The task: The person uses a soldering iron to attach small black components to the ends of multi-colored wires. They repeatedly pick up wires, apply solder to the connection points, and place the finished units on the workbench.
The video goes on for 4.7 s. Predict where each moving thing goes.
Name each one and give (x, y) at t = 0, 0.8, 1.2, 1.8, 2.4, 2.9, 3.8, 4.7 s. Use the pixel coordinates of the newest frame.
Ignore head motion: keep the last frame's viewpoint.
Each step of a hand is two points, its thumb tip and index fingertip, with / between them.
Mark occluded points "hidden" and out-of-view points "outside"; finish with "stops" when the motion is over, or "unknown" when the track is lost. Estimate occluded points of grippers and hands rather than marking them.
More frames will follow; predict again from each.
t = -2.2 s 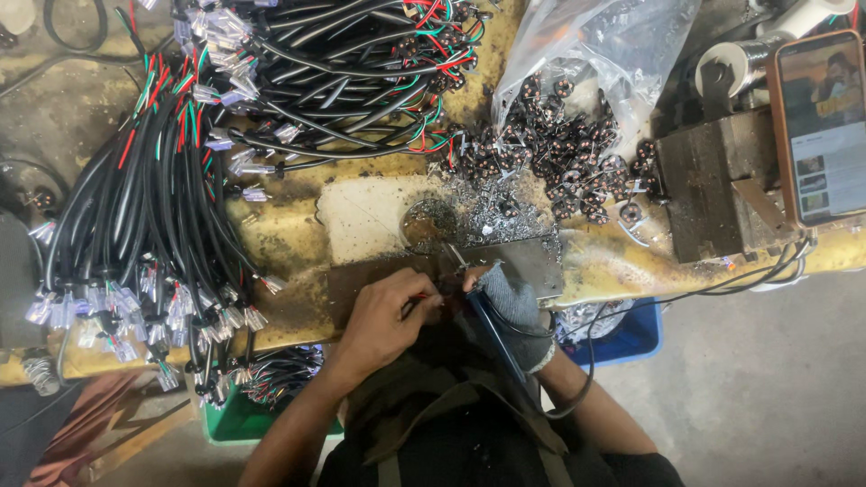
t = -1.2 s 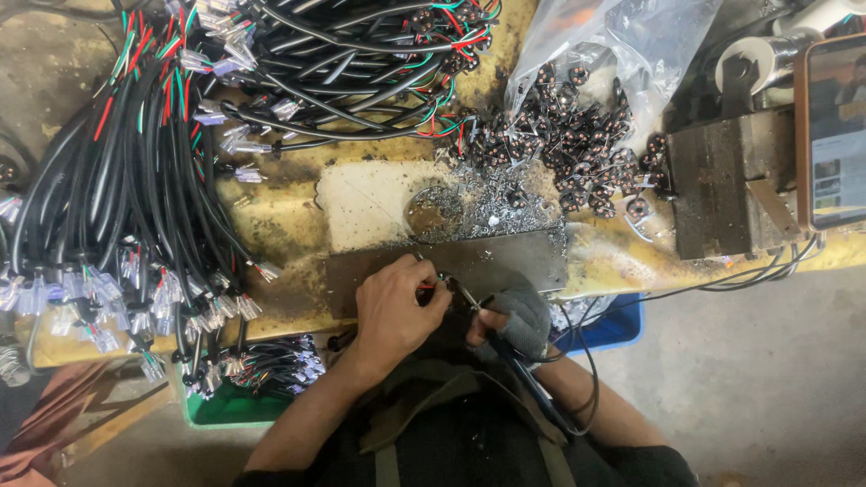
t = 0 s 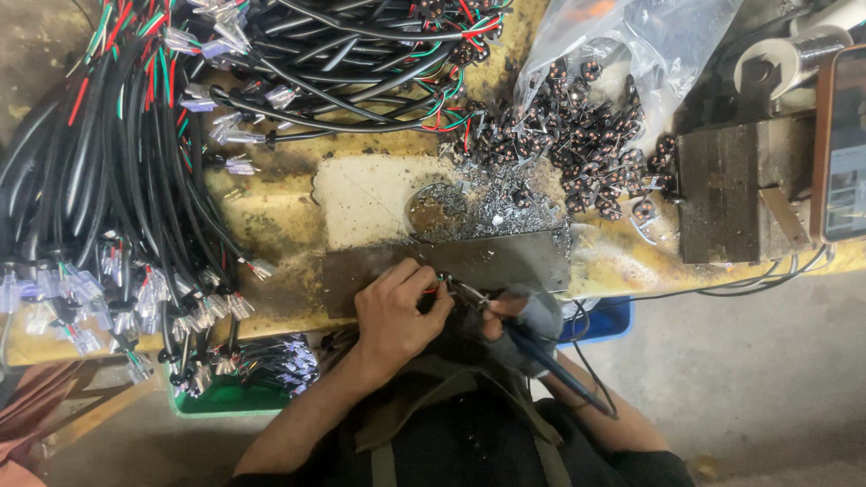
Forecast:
blue-handled soldering iron: (528, 346) (536, 344) (538, 348) (561, 292) (535, 299) (541, 264) (501, 311) (522, 298)
left hand: (443, 284)/(430, 288) (444, 285)/(430, 287) (444, 285)/(431, 286) (441, 283)/(429, 284) (440, 281)/(425, 286) (441, 280)/(427, 283) (430, 291)/(404, 267) (250, 233)/(261, 217)
right hand: (488, 320)/(496, 310) (489, 315)/(497, 306) (491, 314)/(498, 308) (509, 253)/(531, 245) (536, 253)/(526, 228) (521, 243)/(527, 219) (461, 277)/(490, 268) (482, 286)/(495, 277)

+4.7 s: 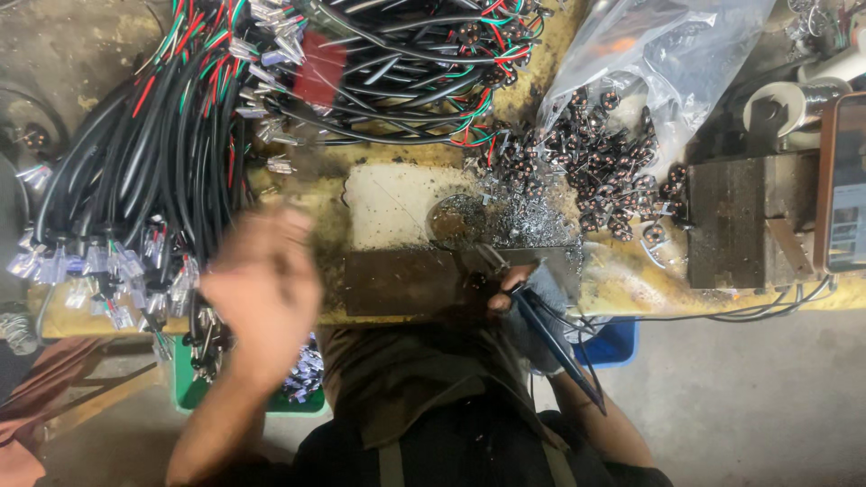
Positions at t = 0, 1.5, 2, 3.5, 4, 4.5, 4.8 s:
blue-handled soldering iron: (532, 314) (547, 303) (537, 307) (503, 321) (504, 322) (554, 349) (534, 364)
black cable with colored wires: hidden (446, 295) (440, 291) (418, 260) (427, 259) (438, 295) (440, 295)
left hand: (287, 228)/(298, 214) (473, 287)/(469, 278) (464, 283)/(460, 273) (437, 251)/(426, 251) (446, 253)/(432, 253) (459, 289)/(452, 280) (458, 289)/(450, 280)
right hand: (493, 300)/(507, 292) (491, 287)/(531, 265) (482, 278)/(520, 260) (491, 286)/(492, 285) (500, 275)/(491, 280) (513, 307)/(526, 299) (498, 320)/(505, 318)

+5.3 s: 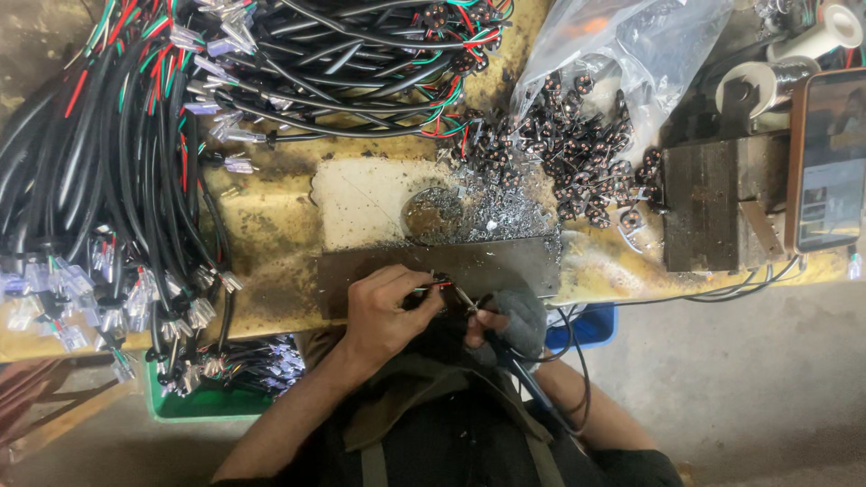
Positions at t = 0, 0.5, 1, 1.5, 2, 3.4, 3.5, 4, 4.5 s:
blue-handled soldering iron: (509, 360) (510, 357) (526, 351) (533, 351) (518, 322) (507, 314) (513, 312) (509, 319) (480, 327)
black cable with colored wires: (419, 294) (420, 291) (422, 290) (423, 292) (431, 292) (415, 295) (415, 299) (407, 266) (407, 298)
left hand: (438, 290)/(431, 278) (437, 286)/(430, 276) (440, 287)/(431, 276) (440, 288)/(433, 277) (445, 289)/(438, 278) (442, 287)/(438, 277) (444, 289)/(440, 277) (422, 247)/(412, 250) (427, 277)/(422, 277)
right hand: (468, 324)/(476, 323) (469, 330)/(481, 325) (488, 305)/(498, 303) (493, 318)/(504, 310) (473, 296)/(492, 282) (464, 276)/(492, 270) (453, 284)/(458, 281) (453, 287)/(464, 290) (451, 305)/(463, 293)

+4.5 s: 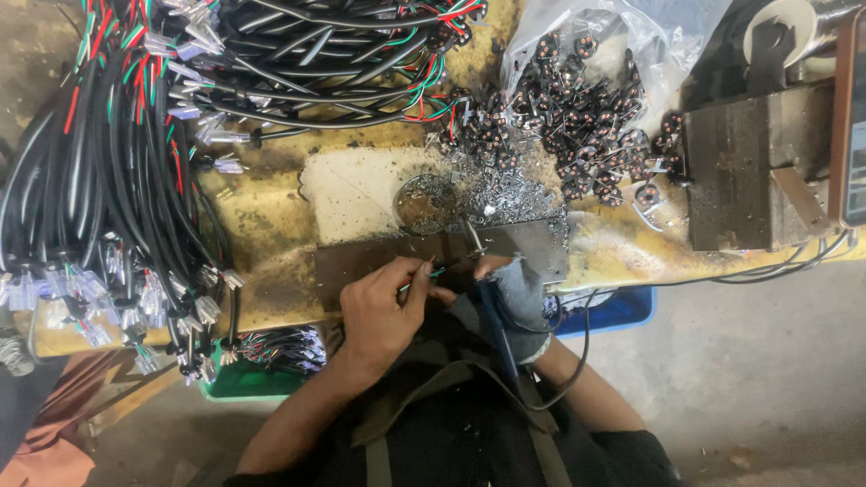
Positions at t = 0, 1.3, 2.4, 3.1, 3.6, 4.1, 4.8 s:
blue-handled soldering iron: (492, 314) (508, 356) (542, 341) (536, 342) (546, 336) (546, 336) (537, 338)
black cable with colored wires: (409, 288) (425, 282) stops
right hand: (462, 292)/(474, 279) (467, 316)/(471, 322) (498, 294)/(508, 292) (493, 302)/(505, 292) (498, 299)/(506, 292) (500, 301)/(508, 294) (505, 288)/(512, 288)

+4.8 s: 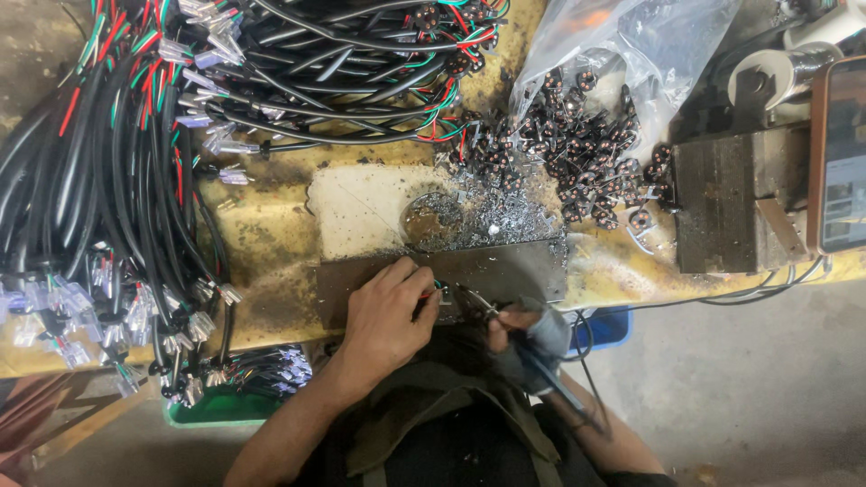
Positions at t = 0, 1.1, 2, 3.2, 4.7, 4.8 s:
blue-handled soldering iron: (530, 357) (534, 300) (511, 312) (501, 310) stops
black cable with colored wires: (424, 300) (427, 291) (437, 289) hidden hidden hidden
black cable with colored wires: hidden hidden hidden (197, 196) (433, 289) (434, 292)
left hand: (437, 296)/(426, 293) (441, 286)/(428, 283) (449, 285)/(436, 282) (200, 222)/(194, 233) (431, 293)/(427, 287) (430, 292)/(424, 288)
right hand: (499, 308)/(506, 307) (529, 270)/(522, 249) (464, 277)/(494, 265) (455, 276)/(485, 265) (454, 287)/(483, 265) (451, 290)/(479, 264)

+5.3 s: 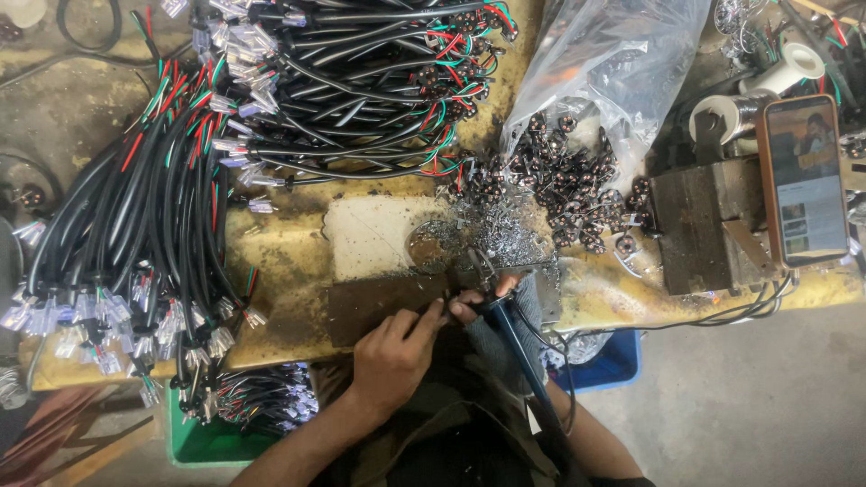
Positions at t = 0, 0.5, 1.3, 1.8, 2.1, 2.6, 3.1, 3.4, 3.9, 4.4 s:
blue-handled soldering iron: (510, 335) (506, 344) (488, 349) (518, 378) (513, 392) (530, 383) (538, 383) (523, 393) (543, 379) (497, 371)
black cable with colored wires: (438, 317) (417, 328) (422, 298) (429, 320) stops
left hand: (441, 322)/(435, 301) (437, 318)/(430, 310) (438, 294)/(425, 296) (446, 314)/(437, 310) stops
right hand: (458, 311)/(491, 291) (462, 313)/(479, 307) (480, 306)/(472, 310) (483, 343)/(493, 341) (485, 350)/(492, 353) (492, 341)/(503, 337) (502, 345)/(511, 343) (489, 350)/(493, 349) (502, 331)/(512, 330) (475, 351)/(466, 335)

